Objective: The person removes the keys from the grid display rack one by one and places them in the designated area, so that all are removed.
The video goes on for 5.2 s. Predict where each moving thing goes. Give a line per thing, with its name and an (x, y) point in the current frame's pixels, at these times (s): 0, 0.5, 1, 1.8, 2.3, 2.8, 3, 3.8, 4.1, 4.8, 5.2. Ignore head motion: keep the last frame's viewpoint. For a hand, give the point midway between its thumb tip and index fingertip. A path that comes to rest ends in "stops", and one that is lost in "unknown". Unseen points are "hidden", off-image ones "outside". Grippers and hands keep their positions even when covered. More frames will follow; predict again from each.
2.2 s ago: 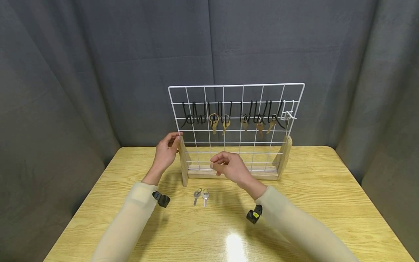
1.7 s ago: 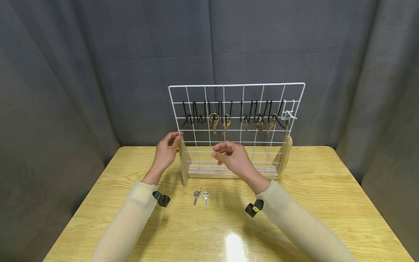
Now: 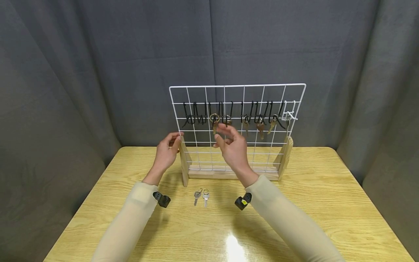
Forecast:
metal key with ring: (215, 124) (213, 125) (212, 125) (212, 127) (212, 128) (213, 133) (212, 136) (211, 141) (210, 145) (210, 162) (211, 171)
right hand: (217, 130) (216, 129) (216, 129) (214, 128) (214, 130) (215, 135) (215, 136) (215, 141) (214, 145) (213, 158) (214, 166)

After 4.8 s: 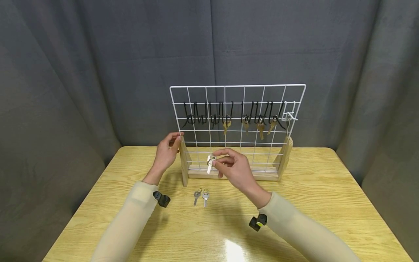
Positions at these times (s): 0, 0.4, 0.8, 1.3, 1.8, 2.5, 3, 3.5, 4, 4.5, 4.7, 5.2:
metal key with ring: (210, 162) (211, 171) (211, 178) (211, 187) (213, 194) (215, 197) stops
right hand: (213, 157) (214, 166) (214, 173) (214, 181) (216, 186) (217, 191) (218, 192) (219, 192) (220, 187) (220, 179) (220, 178) (220, 173)

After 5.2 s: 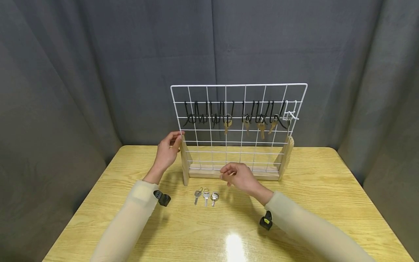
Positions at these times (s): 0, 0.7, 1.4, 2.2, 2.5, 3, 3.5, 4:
right hand: (221, 172) (221, 163) (224, 151) (228, 137) (229, 133) (230, 127) stops

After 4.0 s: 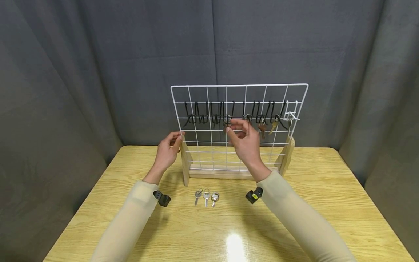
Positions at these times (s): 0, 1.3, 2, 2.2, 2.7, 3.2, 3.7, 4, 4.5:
metal key with ring: (227, 125) (225, 127) (228, 129) (228, 132) (227, 136) (226, 140) (224, 144) (222, 149) (221, 159)
right hand: (228, 126) (226, 126) (229, 129) (230, 131) (229, 134) (228, 137) (227, 140) (225, 146) (224, 155)

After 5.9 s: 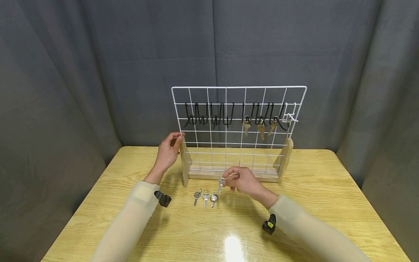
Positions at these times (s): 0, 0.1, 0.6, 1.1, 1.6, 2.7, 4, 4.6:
metal key with ring: (221, 183) (221, 185) (222, 191) (222, 196) (223, 199) stops
right hand: (223, 177) (223, 178) (224, 185) (224, 189) (225, 192) (226, 192) (228, 172) (232, 160)

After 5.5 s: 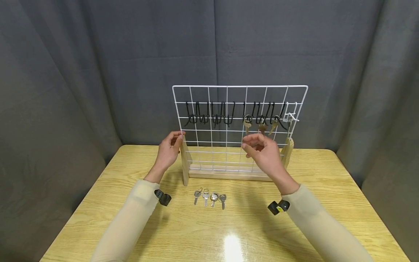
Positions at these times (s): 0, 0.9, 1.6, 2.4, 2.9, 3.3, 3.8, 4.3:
metal key with ring: (247, 124) (247, 124) (246, 124) (244, 125) (245, 125) (247, 126) (248, 130) (249, 133)
right hand: (242, 142) (248, 130) (246, 127) (245, 126) (245, 127) (246, 128) (248, 131) (249, 134)

